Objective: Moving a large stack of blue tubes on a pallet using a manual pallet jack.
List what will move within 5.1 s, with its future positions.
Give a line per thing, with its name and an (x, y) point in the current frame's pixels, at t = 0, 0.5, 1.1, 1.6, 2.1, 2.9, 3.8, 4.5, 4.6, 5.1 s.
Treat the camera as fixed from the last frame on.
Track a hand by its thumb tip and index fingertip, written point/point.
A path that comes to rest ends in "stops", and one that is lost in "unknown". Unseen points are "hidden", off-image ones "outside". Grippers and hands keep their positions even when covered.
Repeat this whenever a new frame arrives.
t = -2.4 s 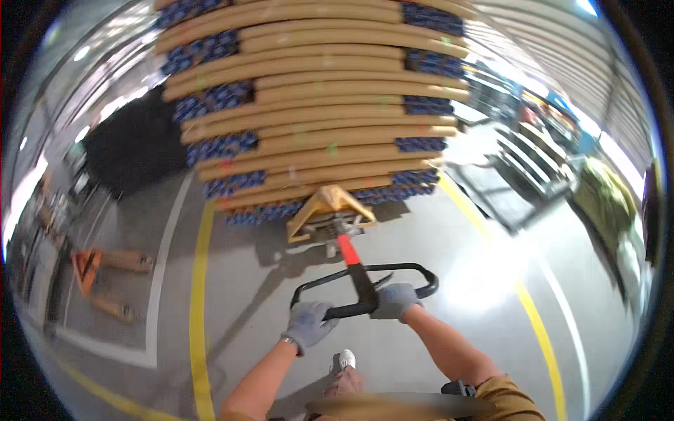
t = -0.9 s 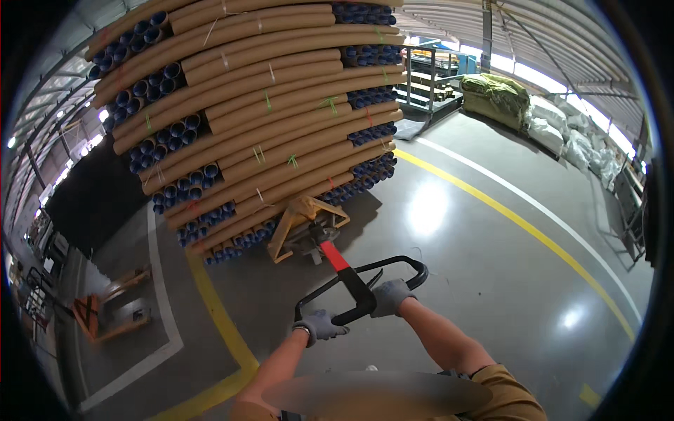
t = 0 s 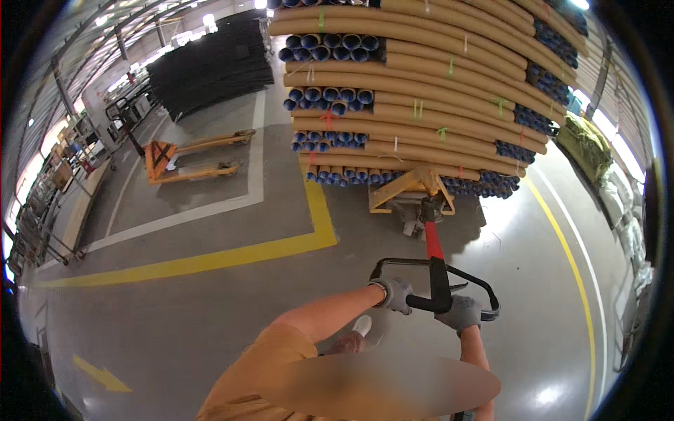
yellow pallet jack with red and black handle: (427, 214) (427, 214) (432, 218) (424, 206) (354, 217) (205, 198) (207, 274) (238, 348) (244, 360) (229, 360)
stack of brown paper-wrapped blue tubes: (427, 89) (432, 78) (442, 92) (441, 75) (391, 71) (231, 71) (214, 132) (219, 192) (222, 199) (209, 207)
left hand: (409, 312)/(406, 300) (408, 310)/(410, 297) (381, 312)/(382, 302) (347, 292)/(352, 286) (254, 285)/(268, 280) (155, 252)/(166, 249) (162, 295)/(171, 291) (177, 350)/(182, 343) (180, 361)/(186, 353) (178, 365)/(184, 358)
right hand: (438, 314)/(452, 310) (435, 316)/(450, 316) (412, 317)/(425, 319) (384, 306)/(397, 303) (280, 306)/(294, 308) (157, 273)/(170, 280) (171, 342)/(184, 348) (206, 404)/(221, 405) (212, 415)/(227, 416) (210, 419)/(225, 420)

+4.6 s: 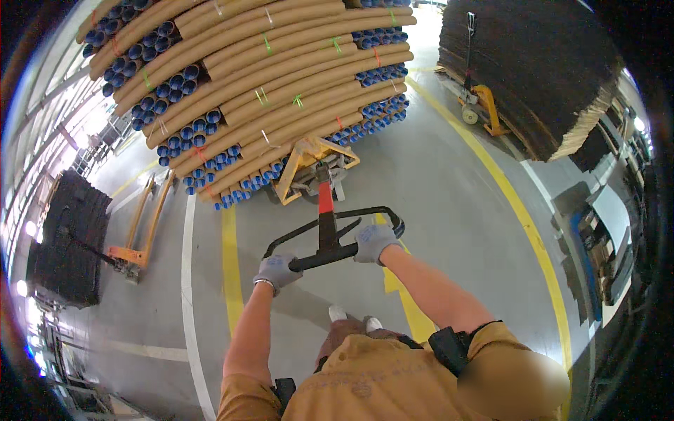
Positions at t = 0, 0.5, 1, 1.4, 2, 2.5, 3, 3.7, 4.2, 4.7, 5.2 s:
yellow pallet jack with red and black handle: (322, 174) (318, 185) (338, 203) (337, 224) (407, 186) (452, 153) (418, 152) (399, 176) (363, 178) (429, 134) (489, 182)
stack of brown paper-wrapped blue tubes: (258, 84) (258, 85) (294, 96) (291, 104) (382, 66) (420, 37) (360, 3) (336, 13) (301, 26) (387, 9) (482, 33)
left hand: (299, 271)/(295, 269) (302, 276)/(298, 273) (340, 282)/(333, 276) (358, 289)/(350, 281) (411, 268)/(405, 266) (453, 250)/(443, 243) (429, 261)/(417, 259) (427, 272)/(421, 270) (407, 275)/(401, 270) (438, 239)/(426, 236) (468, 297)/(451, 294)
right hand: (360, 255)/(365, 248) (364, 260)/(369, 252) (401, 263)/(404, 250) (414, 264)/(417, 252) (466, 242)/(467, 232) (493, 215)/(488, 209) (485, 226)/(480, 218) (483, 236)/(482, 225) (466, 241)/(468, 229) (487, 204)/(482, 201) (515, 259)/(510, 253)

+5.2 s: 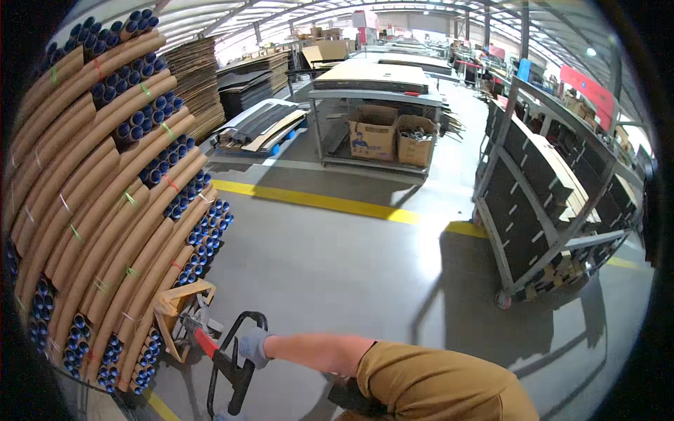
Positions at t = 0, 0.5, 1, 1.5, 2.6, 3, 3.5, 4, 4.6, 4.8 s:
yellow pallet jack with red and black handle: (192, 323) (228, 373) (219, 416) (251, 416) (241, 401) (267, 419) outside outside outside outside
stack of brown paper-wrapped blue tubes: (105, 210) (85, 279) (89, 363) (117, 381) (91, 303) (89, 306) (133, 414) (196, 402) (158, 362) (170, 390)
left hand: (241, 412)/(231, 414) outside outside outside outside outside outside outside outside outside
right hand: (261, 362)/(256, 358) (318, 413)/(313, 410) (330, 398)/(327, 385) (340, 390)/(341, 376) outside outside outside outside outside outside

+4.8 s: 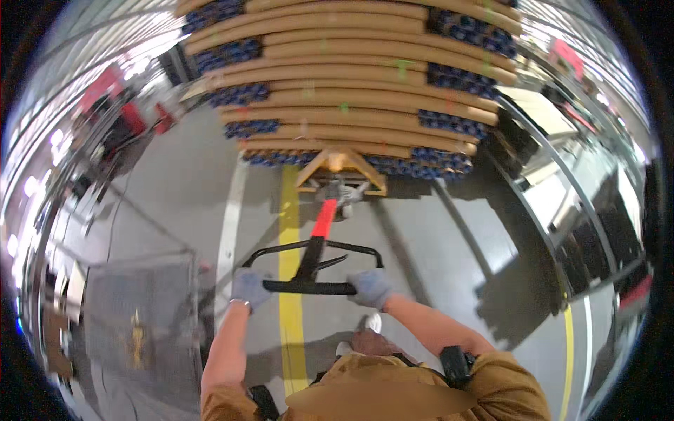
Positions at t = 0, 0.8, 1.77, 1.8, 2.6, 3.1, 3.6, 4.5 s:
yellow pallet jack with red and black handle: (333, 192) (367, 202) (390, 226) (389, 227) (411, 243) (432, 304) (434, 348) (458, 351)
stack of brown paper-wrapped blue tubes: (353, 79) (393, 84) (401, 68) (403, 69) (459, 64) (497, 100) (473, 199) (455, 258)
left hand: (269, 285)/(268, 280) (338, 304)/(335, 291) (370, 327)/(366, 320) (372, 326)/(369, 321) (362, 346)/(350, 342) (377, 403)/(370, 395) (411, 420)/(401, 416) (445, 390)/(440, 389)
right hand: (350, 298)/(352, 288) (422, 284)/(424, 277) (449, 297)/(450, 289) (451, 297)/(452, 290) (438, 314)/(433, 309) (453, 361)/(447, 357) (489, 384)/(491, 377) (517, 356)/(518, 349)

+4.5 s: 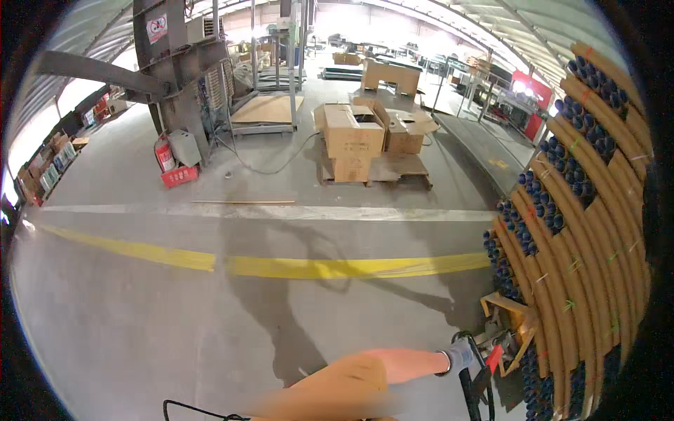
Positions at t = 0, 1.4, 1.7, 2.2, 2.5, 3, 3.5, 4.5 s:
yellow pallet jack with red and black handle: (503, 341) (449, 352) (432, 352) (435, 334) (427, 337) (396, 342) (385, 376) (320, 415)
stack of brown paper-wrapped blue tubes: (579, 247) (603, 272) (592, 275) (598, 268) (599, 264) (581, 233) (592, 286) (538, 397)
left hand: (457, 358)/(455, 354) (370, 373)/(373, 369) (347, 357)/(348, 353) (341, 303)/(347, 299) (328, 314)/(338, 308) (326, 347)/(328, 341) (320, 387)/(330, 380) (263, 416)/(271, 413)
right hand: outside outside outside (373, 378)/(375, 374) (362, 389)/(364, 386) (351, 414)/(359, 415) outside outside

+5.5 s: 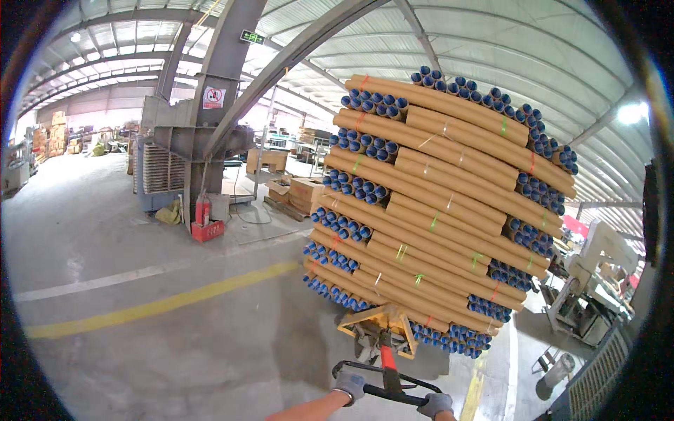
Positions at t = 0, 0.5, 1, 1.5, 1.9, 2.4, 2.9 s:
yellow pallet jack with red and black handle: (384, 339) (397, 349) (384, 342) (397, 336) (384, 328) (385, 318) (388, 316)
stack of brown paper-wrapped blue tubes: (437, 210) (453, 218) (440, 215) (450, 214) (438, 208) (435, 202) (435, 202)
left hand: (360, 388)/(358, 385) (368, 401)/(366, 398) (362, 396)/(360, 395) (359, 392)/(357, 388) (338, 383)/(337, 378) (325, 369)/(322, 364) (318, 365)/(318, 358)
right hand: (420, 406)/(425, 402) (429, 418)/(437, 413) (422, 416)/(429, 412) (420, 413)/(426, 410) (398, 408)/(405, 407) (385, 399)/(389, 398) (379, 394)/(381, 393)

